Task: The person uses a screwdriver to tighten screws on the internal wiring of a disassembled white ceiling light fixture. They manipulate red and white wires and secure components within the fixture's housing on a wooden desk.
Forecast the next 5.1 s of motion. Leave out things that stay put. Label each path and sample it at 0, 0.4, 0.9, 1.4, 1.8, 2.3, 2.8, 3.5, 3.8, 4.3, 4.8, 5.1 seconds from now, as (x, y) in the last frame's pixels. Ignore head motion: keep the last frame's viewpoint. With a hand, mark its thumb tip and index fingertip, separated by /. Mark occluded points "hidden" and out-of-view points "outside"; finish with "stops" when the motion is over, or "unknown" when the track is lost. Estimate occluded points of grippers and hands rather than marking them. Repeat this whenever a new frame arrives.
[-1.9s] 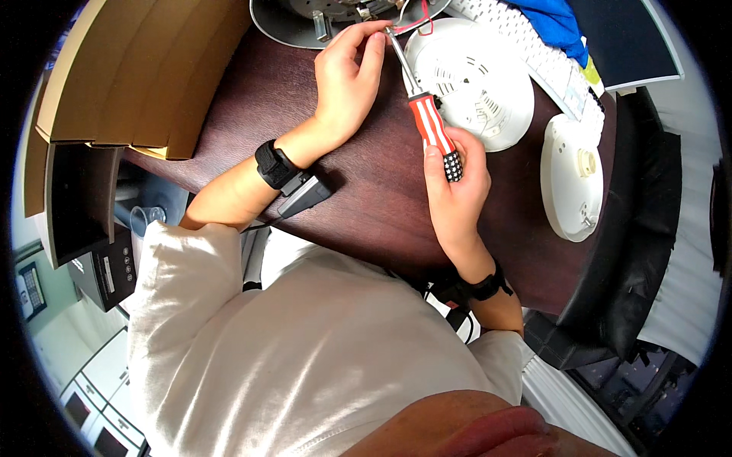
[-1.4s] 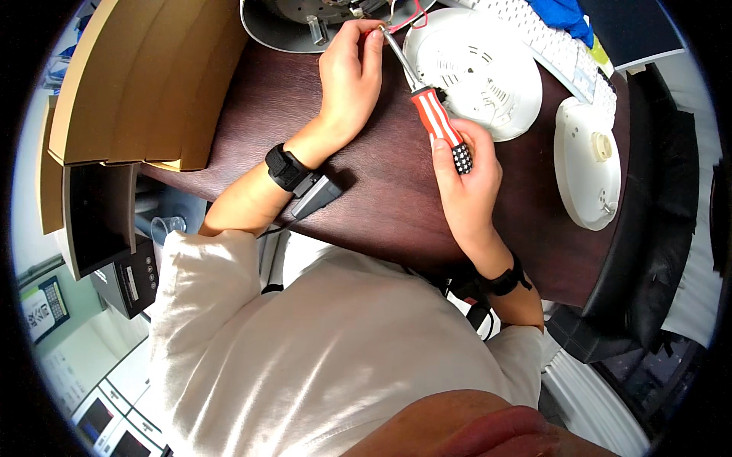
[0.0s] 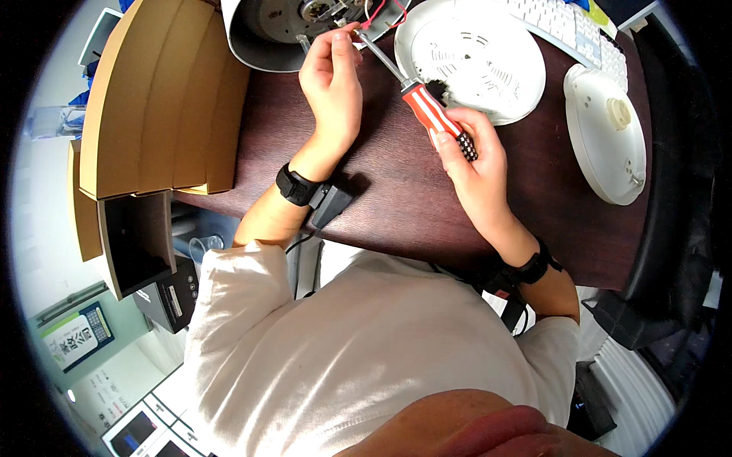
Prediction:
red and white flag-pattern screwdriver: (424, 102) (424, 103) (423, 103) (425, 102) (429, 103) (429, 103) (430, 104) (437, 99) (435, 102) (438, 99) (437, 101) (445, 99)
short red wire: hidden hidden hidden hidden hidden hidden (294, 71) (293, 63) (289, 62) (297, 62) (305, 71) (310, 76)
left hand: (341, 33)/(359, 28) (338, 27)/(361, 28) (345, 26)/(366, 28) (344, 31)/(368, 23) (355, 36)/(368, 22) (355, 33)/(365, 18) (360, 31)/(366, 14) (360, 36)/(371, 23) (351, 39)/(369, 27) (357, 32)/(370, 19) (350, 33)/(352, 15) (351, 36)/(345, 13)
right hand: (436, 135)/(446, 118) (433, 136)/(449, 114) (434, 137)/(450, 118) (436, 137)/(453, 117) (439, 139)/(455, 119) (441, 139)/(457, 119) (441, 139)/(457, 121) (446, 137)/(465, 116) (447, 134)/(461, 112) (447, 138)/(467, 112) (449, 138)/(466, 114) (458, 139)/(475, 116)

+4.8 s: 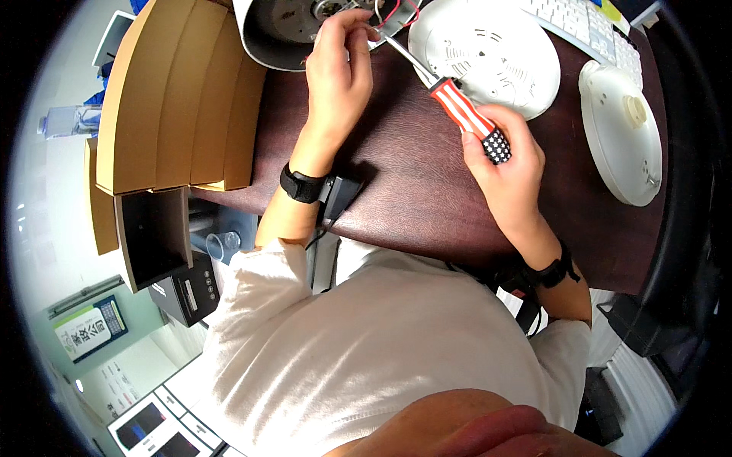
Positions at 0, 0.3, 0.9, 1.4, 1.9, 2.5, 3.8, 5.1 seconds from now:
red and white flag-pattern screwdriver: (453, 98) (461, 96) (461, 103) (477, 91) (481, 89) (476, 95) (461, 111) (445, 115)
short red wire: (320, 68) (326, 74) (337, 86) (385, 119) (398, 140) (412, 106) (404, 52) (412, 58)
left hand: (365, 31)/(365, 14) (365, 34)/(359, 11) (229, 41)/(250, 66) (349, 44)/(355, 89) (381, 112)/(357, 111) (399, 88)/(392, 82) (373, 52)/(396, 41) (371, 52)/(389, 32)
right hand: (466, 136)/(483, 111) (475, 137)/(491, 113) (473, 141)/(488, 116) (488, 128)/(503, 106) (490, 124)/(505, 103) (490, 129)/(503, 106) (477, 146)/(489, 120) (465, 141)/(463, 129)

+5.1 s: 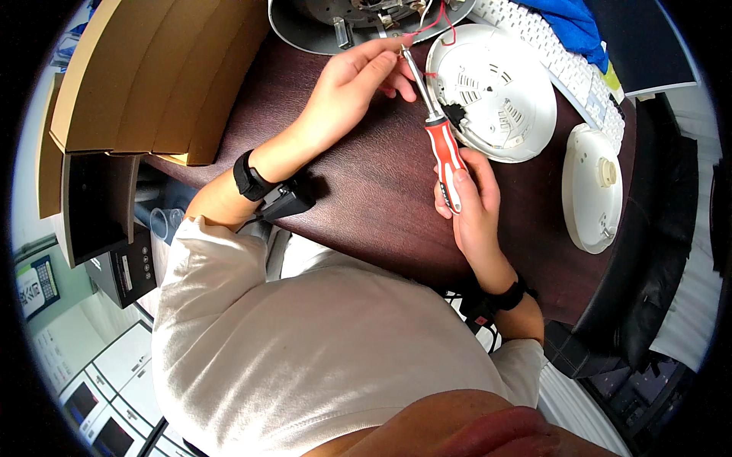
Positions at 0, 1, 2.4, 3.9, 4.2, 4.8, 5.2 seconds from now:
red and white flag-pattern screwdriver: (440, 137) (434, 125) (431, 118) (439, 115) (437, 113) (430, 108) (429, 109)
short red wire: (430, 75) (424, 70) (417, 48) (410, 61) (413, 50) stops
left hand: (394, 57)/(414, 41) (383, 45)/(401, 40) (379, 41)/(388, 32) (384, 54)/(397, 30) (386, 54)/(393, 25) (383, 47)/(388, 21) (384, 51)/(392, 28)
right hand: (455, 168)/(452, 154) (447, 151)/(443, 140) (440, 148)/(444, 135) (441, 148)/(459, 132) (439, 144)/(457, 131) (433, 140)/(450, 128) (432, 141)/(448, 131)

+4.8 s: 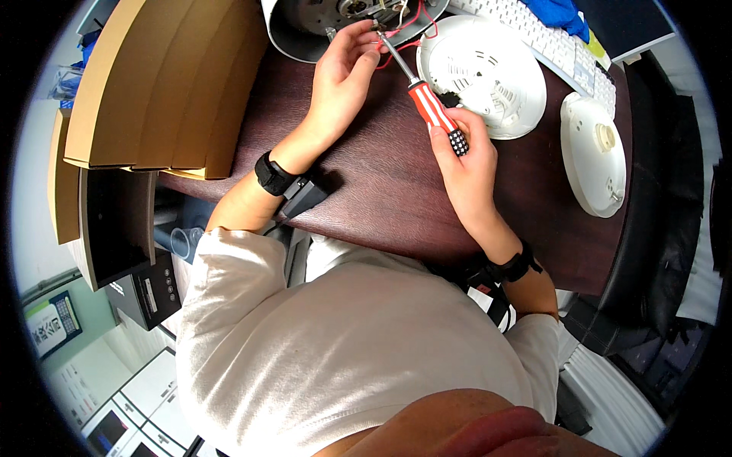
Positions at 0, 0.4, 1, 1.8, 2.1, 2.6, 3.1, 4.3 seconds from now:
red and white flag-pattern screwdriver: (426, 99) (425, 100) (412, 99) stops
left hand: (374, 50)/(374, 26) (375, 53)/(379, 32) (382, 62)/(384, 36) (381, 59)/(358, 25) (372, 38)/(377, 24) (359, 29)/(387, 31) (364, 33)/(392, 33) (387, 38)/(401, 30)
right hand: (432, 129)/(447, 116) (432, 129)/(445, 118) (411, 129)/(423, 119) (410, 127)/(422, 116) (423, 116)/(410, 115) (436, 115)/(415, 121) (437, 124)/(411, 126) (444, 124)/(415, 144)

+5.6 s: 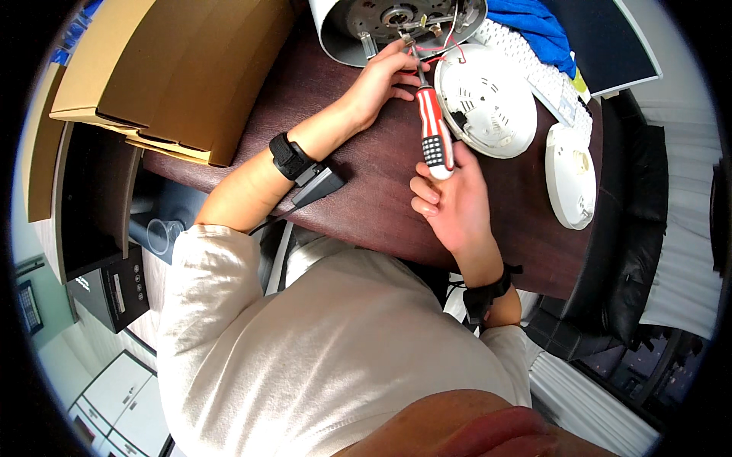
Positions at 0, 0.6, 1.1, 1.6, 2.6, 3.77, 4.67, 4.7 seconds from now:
red and white flag-pattern screwdriver: (429, 110) (436, 107) (437, 108) (431, 111) (435, 110) (433, 113) (441, 109) (444, 109)

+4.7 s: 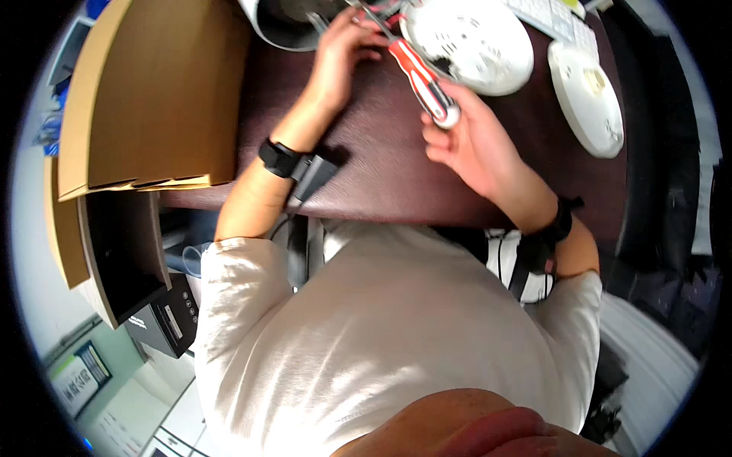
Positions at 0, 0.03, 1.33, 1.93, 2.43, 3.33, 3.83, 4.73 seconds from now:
red and white flag-pattern screwdriver: (409, 62) (412, 60) (445, 25) (453, 21) (443, 16) (438, 21) (435, 23) (434, 24)
short red wire: (391, 19) (395, 19) (393, 8) (392, 9) (388, 10) (389, 9) (385, 12) (412, 2)
left hand: (363, 26)/(370, 11) (364, 25)/(371, 10) (401, 16)/(394, 1) (409, 26)/outside (402, 27)/outside (407, 31)/outside (399, 33)/outside (394, 42)/outside
right hand: (445, 84)/(432, 99) (441, 89)/(432, 101) (461, 47)/(477, 32) (483, 25)/(469, 28) (457, 24)/(470, 15) (462, 30)/(461, 31) (449, 45)/(459, 26) (440, 46)/(446, 39)

